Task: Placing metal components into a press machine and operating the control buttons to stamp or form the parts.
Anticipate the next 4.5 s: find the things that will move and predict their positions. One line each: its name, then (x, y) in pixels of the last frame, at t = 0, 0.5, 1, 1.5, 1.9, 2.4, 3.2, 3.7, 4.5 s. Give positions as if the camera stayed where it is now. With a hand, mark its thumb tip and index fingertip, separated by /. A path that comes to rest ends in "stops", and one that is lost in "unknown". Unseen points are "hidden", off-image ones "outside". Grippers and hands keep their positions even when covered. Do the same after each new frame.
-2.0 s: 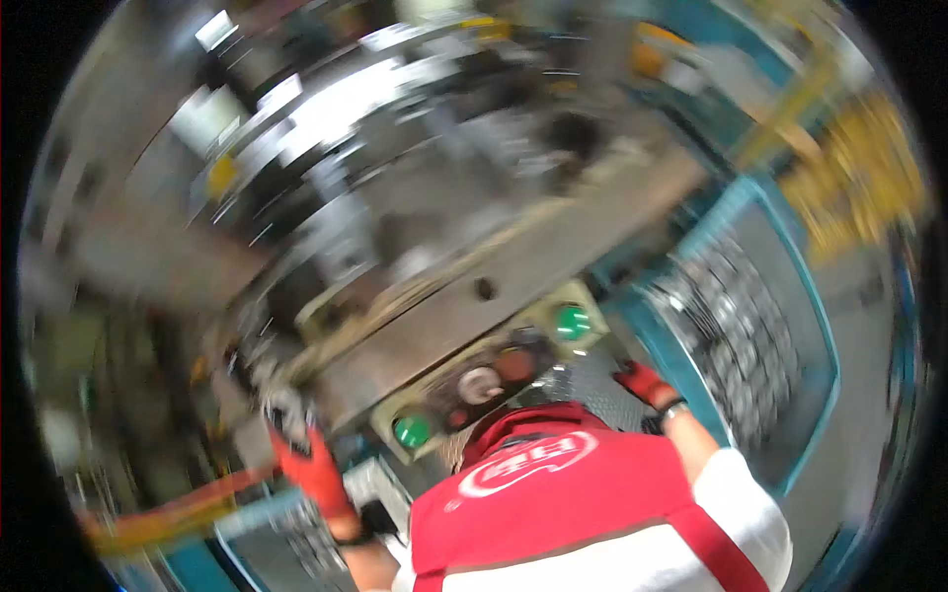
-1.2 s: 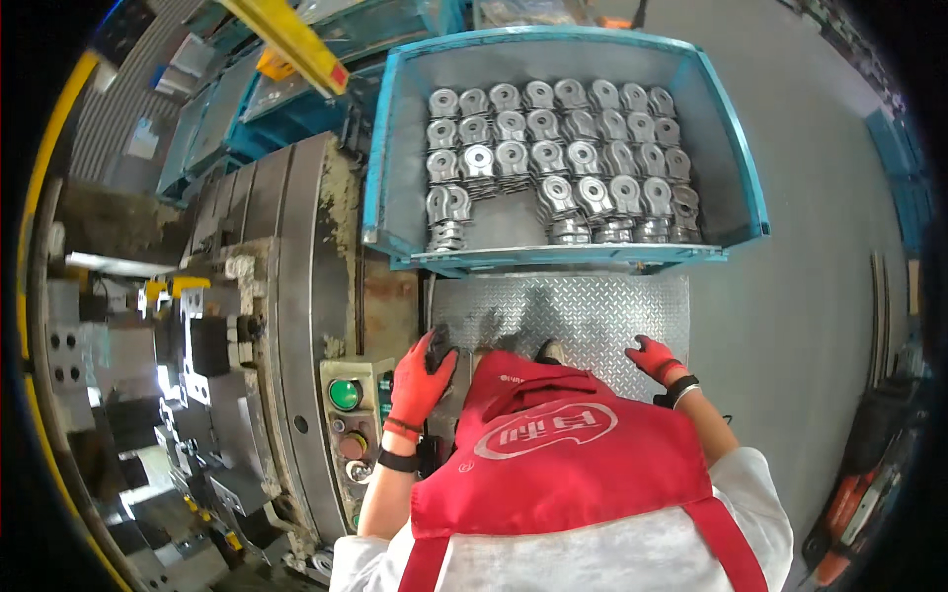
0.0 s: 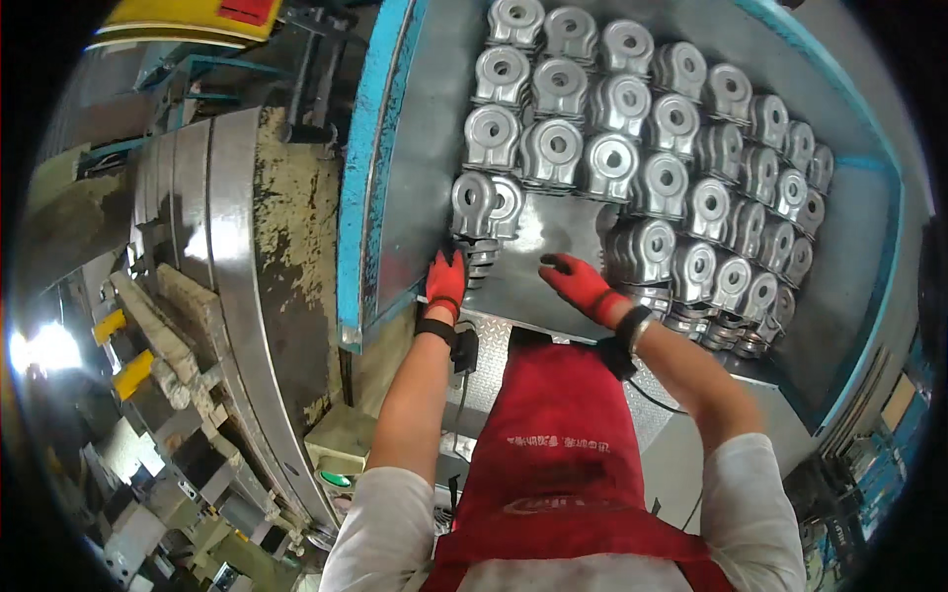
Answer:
stack of stamped metal brackets: (478, 262) (485, 273) (493, 272) (537, 283) (529, 358) (380, 537) (221, 329) stops
left hand: (462, 251)/(440, 248) (470, 258)/(448, 253) (470, 248)/(490, 249) (512, 269)/(528, 261) (484, 337)/(506, 313) (353, 494)/(358, 471) (202, 374)/(200, 349) (234, 387)/(238, 351) (449, 264)/(462, 275)
right hand: (543, 274)/(546, 260) (494, 268)/(497, 250) (499, 256)/(498, 248) (544, 271)/(564, 252) (569, 442)/(565, 388) (465, 522)/(319, 509) (240, 302)/(260, 255) (250, 249)/(270, 185) (587, 279)/(583, 267)

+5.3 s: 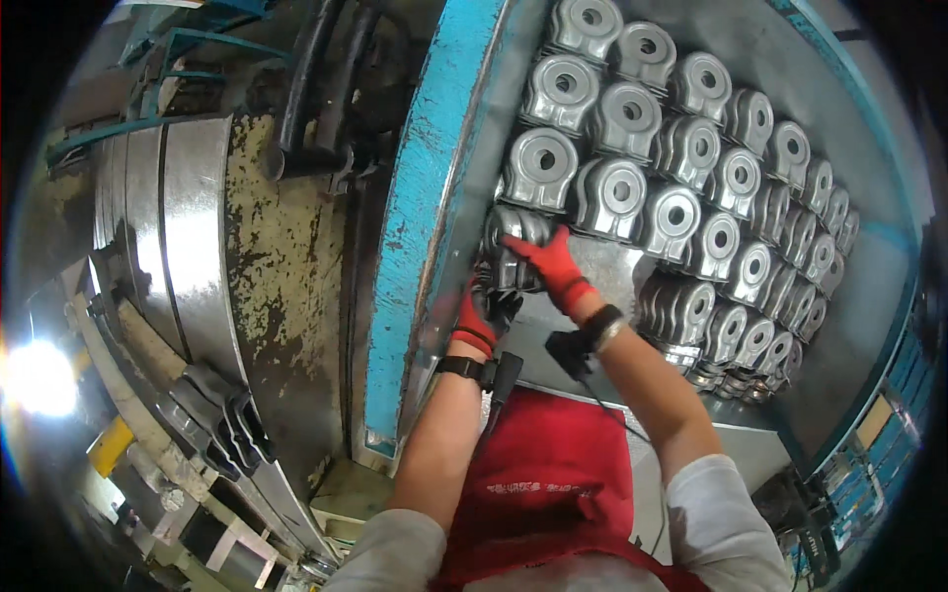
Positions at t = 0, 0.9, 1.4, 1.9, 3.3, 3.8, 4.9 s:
stack of stamped metal brackets: (517, 249) (564, 421) (319, 533) (250, 433) (246, 472) stops
stack of stamped metal brackets: (525, 237) (525, 237) (525, 237) (525, 237) (525, 237) (514, 246) (335, 552)
left hand: (482, 264)/(504, 262) (539, 417)/(558, 402) (342, 509)/(343, 489) (262, 411)/(261, 382) (503, 266)/(514, 266) (504, 254)/(507, 253) (337, 546)/(330, 527)
right hand: (510, 238)/(548, 218) (587, 413)/(591, 348) (406, 536)/(381, 457) (517, 524)/(497, 479) (629, 405)/(635, 372) (630, 407)/(640, 380) (647, 439)/(642, 397)

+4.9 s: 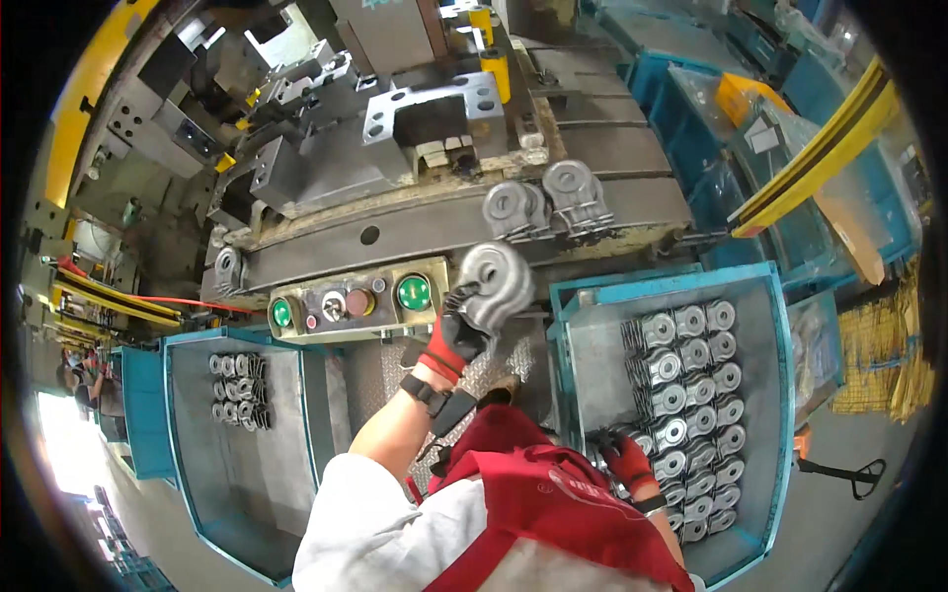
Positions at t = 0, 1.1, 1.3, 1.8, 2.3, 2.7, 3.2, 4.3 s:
stack of stamped metal brackets: (493, 284) (461, 213) stops
stack of stamped metal brackets: hidden (593, 462) (593, 462) (593, 462) (577, 459) (582, 461) (577, 437) (561, 435)
left hand: (468, 286)/(489, 279) (528, 282)/(536, 307) (583, 340)/(585, 359) (595, 425)/(593, 429) (582, 441)/(576, 435) (589, 442)/(580, 450) (576, 415)/(569, 425) (571, 413)/(566, 421)
right hand: (601, 451)/(612, 434) (544, 450)/(556, 448) (541, 465)/(554, 461) (592, 488)/(593, 487) (578, 471)/(585, 480) (584, 471)/(583, 477) (588, 448)/(592, 447) (576, 437)/(576, 453)

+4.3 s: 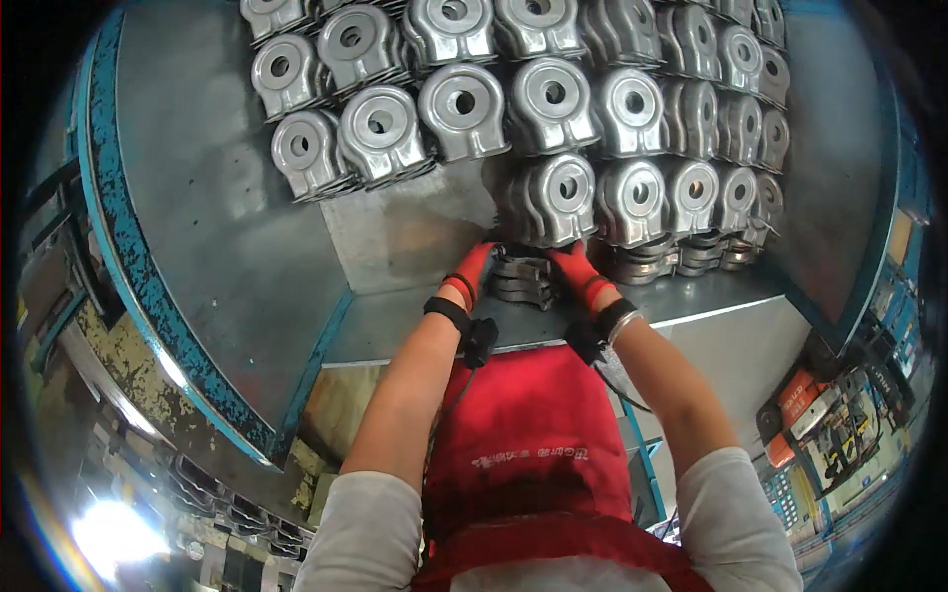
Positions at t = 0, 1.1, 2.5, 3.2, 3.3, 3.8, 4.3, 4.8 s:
stack of stamped metal brackets: (523, 278) (423, 568) (302, 537) (288, 527) (289, 536) (297, 544) stops
left hand: (491, 239)/(504, 245) (415, 582)/(309, 539) (322, 521)/(299, 528) (309, 531)/(304, 520) (314, 532)/(307, 521) (314, 559)/(299, 552) (434, 440)/(460, 403) (493, 242)/(502, 235)
right hand: (531, 251)/(561, 230) (527, 501)/(479, 503) (314, 532)/(302, 533) (326, 510)/(300, 508) (339, 525)/(308, 525) (415, 504)/(389, 499) (587, 387)/(586, 360) (571, 229)/(558, 226)

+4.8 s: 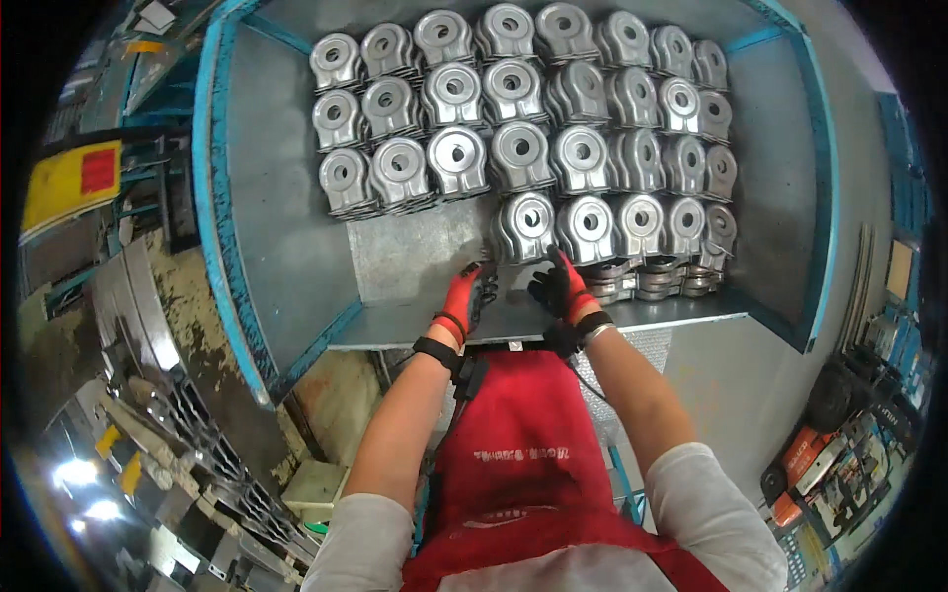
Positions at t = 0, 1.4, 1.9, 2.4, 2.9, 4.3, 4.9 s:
stack of stamped metal brackets: (527, 226) (506, 274) (346, 528) (279, 571) (293, 555) hidden hidden
left hand: (483, 265)/(491, 264) (502, 290)/(463, 267) (365, 490)/(314, 488) (280, 554)/(277, 546) (294, 541)/(295, 530) (437, 377)/(442, 353) (385, 421)/(394, 400)
right hand: (550, 262)/(542, 264) (544, 287)/(531, 276) (417, 502)/(380, 474) (279, 546)/(285, 546) (297, 547)/(302, 548) (541, 271)/(546, 259) (524, 257)/(521, 252)

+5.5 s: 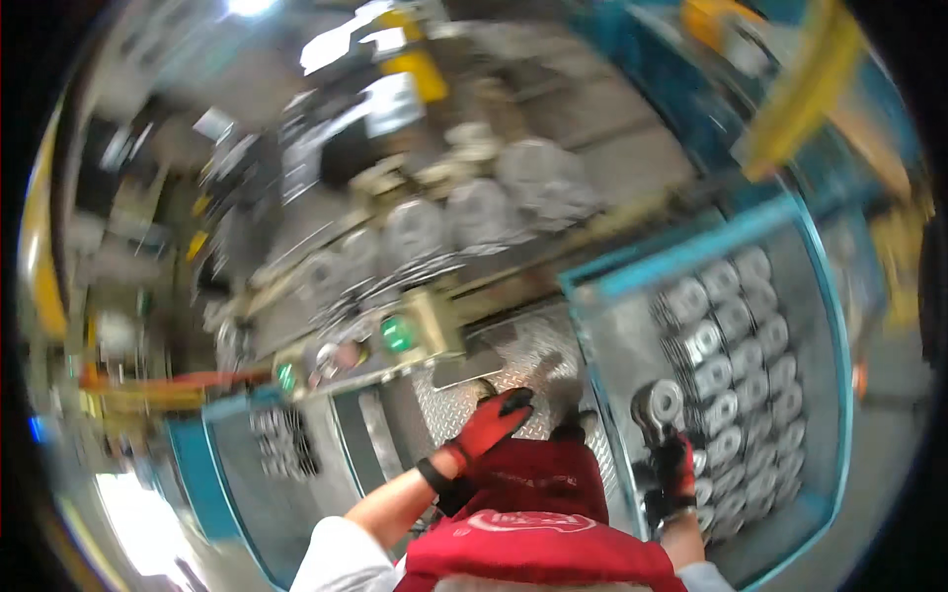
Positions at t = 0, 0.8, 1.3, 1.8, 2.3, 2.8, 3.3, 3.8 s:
stack of stamped metal brackets: (659, 408) (343, 262) stops
single stamped metal bracket: hidden hidden hidden (382, 241) (387, 228) (272, 214) hidden hidden
left hand: (525, 411)/(526, 393) (344, 388)/(354, 379) (330, 370)/(338, 360) (278, 355)/(277, 349) (261, 342)/(227, 342) (262, 346)/(234, 343) (260, 388)/(237, 388) (290, 414)/(273, 411)
right hand: (658, 439)/(656, 432) (375, 269)/(369, 273) (396, 278)/(398, 273) (373, 276)/(396, 217) (383, 250)/(403, 218) (265, 238)/(279, 188) (274, 116)/(291, 74) (317, 105)/(331, 94)

